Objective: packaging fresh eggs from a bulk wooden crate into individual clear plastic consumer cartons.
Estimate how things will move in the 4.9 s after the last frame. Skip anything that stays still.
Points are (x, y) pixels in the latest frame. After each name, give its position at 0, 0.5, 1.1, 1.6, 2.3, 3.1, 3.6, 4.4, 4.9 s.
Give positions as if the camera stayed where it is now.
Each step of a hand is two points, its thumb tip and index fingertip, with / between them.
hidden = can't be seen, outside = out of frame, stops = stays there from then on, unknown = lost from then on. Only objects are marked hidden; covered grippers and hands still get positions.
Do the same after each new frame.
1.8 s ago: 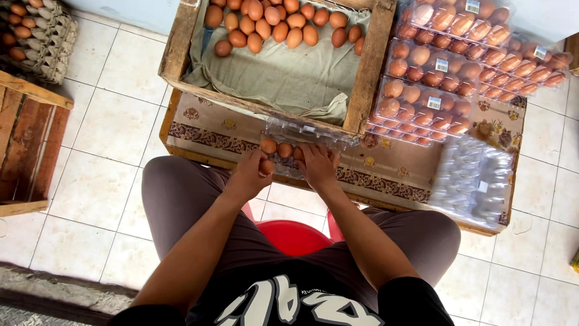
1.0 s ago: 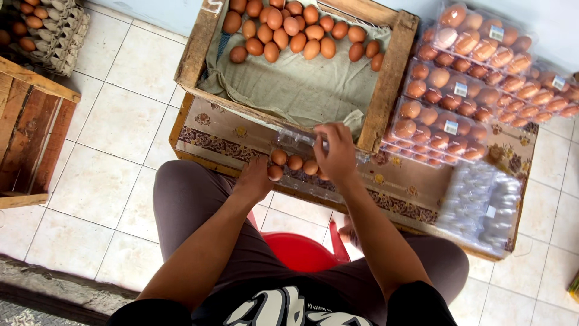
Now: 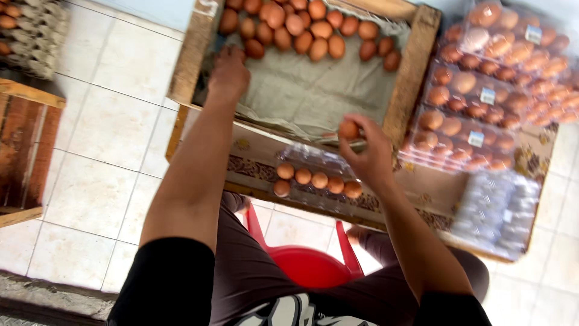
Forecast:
brown egg: (349, 129) (331, 205) (318, 199) stops
brown egg: (242, 67) (250, 76) (305, 202) (301, 196) stops
light brown egg: (318, 49) (318, 49) (318, 49) (318, 49) (318, 49) (346, 75) (358, 208) (348, 207) (348, 207)
brown egg: (294, 24) (294, 24) (294, 24) (294, 24) (294, 24) (294, 24) (311, 95) (335, 201) (332, 203)
left hand: (237, 70)/(240, 60) (256, 87)/(241, 77) (303, 212)/(308, 193) (296, 205)/(301, 193) (290, 180)/(293, 167) (291, 76)/(298, 59) (293, 37)/(292, 34) (334, 206)/(341, 202) (315, 204)/(320, 196)
right hand: (341, 141)/(343, 119) (331, 217)/(335, 200) (324, 208)/(326, 193) (328, 204)/(330, 192) (332, 75)/(337, 51) (342, 84)/(349, 64) (357, 216)/(361, 204) (375, 207)/(385, 199) (367, 205)/(369, 192)

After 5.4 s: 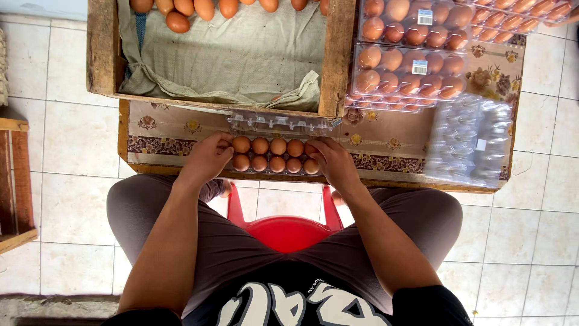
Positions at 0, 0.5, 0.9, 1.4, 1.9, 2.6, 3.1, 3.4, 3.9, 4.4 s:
brown egg: (311, 149) (310, 149) (281, 97) (252, 93) stops
dark brown egg: (299, 4) (299, 4) (299, 4) (299, 4) outside (310, 151) (310, 150) (309, 150) hidden hidden
right hand: (311, 153)/(308, 141) (309, 160)/(308, 143) (273, 104)/(276, 87) (262, 55)/(273, 43) (289, 17)/(282, 12) (304, 157)/(313, 141) (311, 153)/(310, 143) (311, 158)/(309, 144) (299, 161)/(298, 141) (295, 161)/(294, 138)

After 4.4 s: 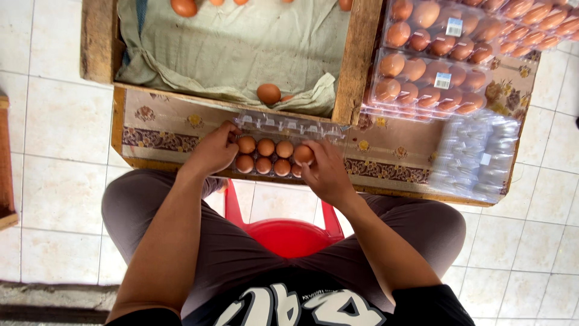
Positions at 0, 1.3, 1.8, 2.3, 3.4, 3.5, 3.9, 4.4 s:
brown egg: (303, 155) (281, 81) stops
brown egg: (346, 4) hidden (298, 150) (300, 150) hidden hidden hidden hidden
left hand: (234, 145)/(238, 134) (232, 141)/(234, 135) (236, 148)/(234, 132) (235, 145)/(236, 131) (239, 151)/(239, 132) (239, 152)/(238, 132) (235, 165)/(233, 156) (237, 154)/(235, 148)
right hand: (304, 165)/(305, 141) (325, 26)/(335, 10) (295, 163)/(297, 142) (299, 161)/(301, 144) (279, 157)/(281, 139) (279, 157)/(282, 139) (277, 168)/(271, 155) (269, 168)/(263, 154)

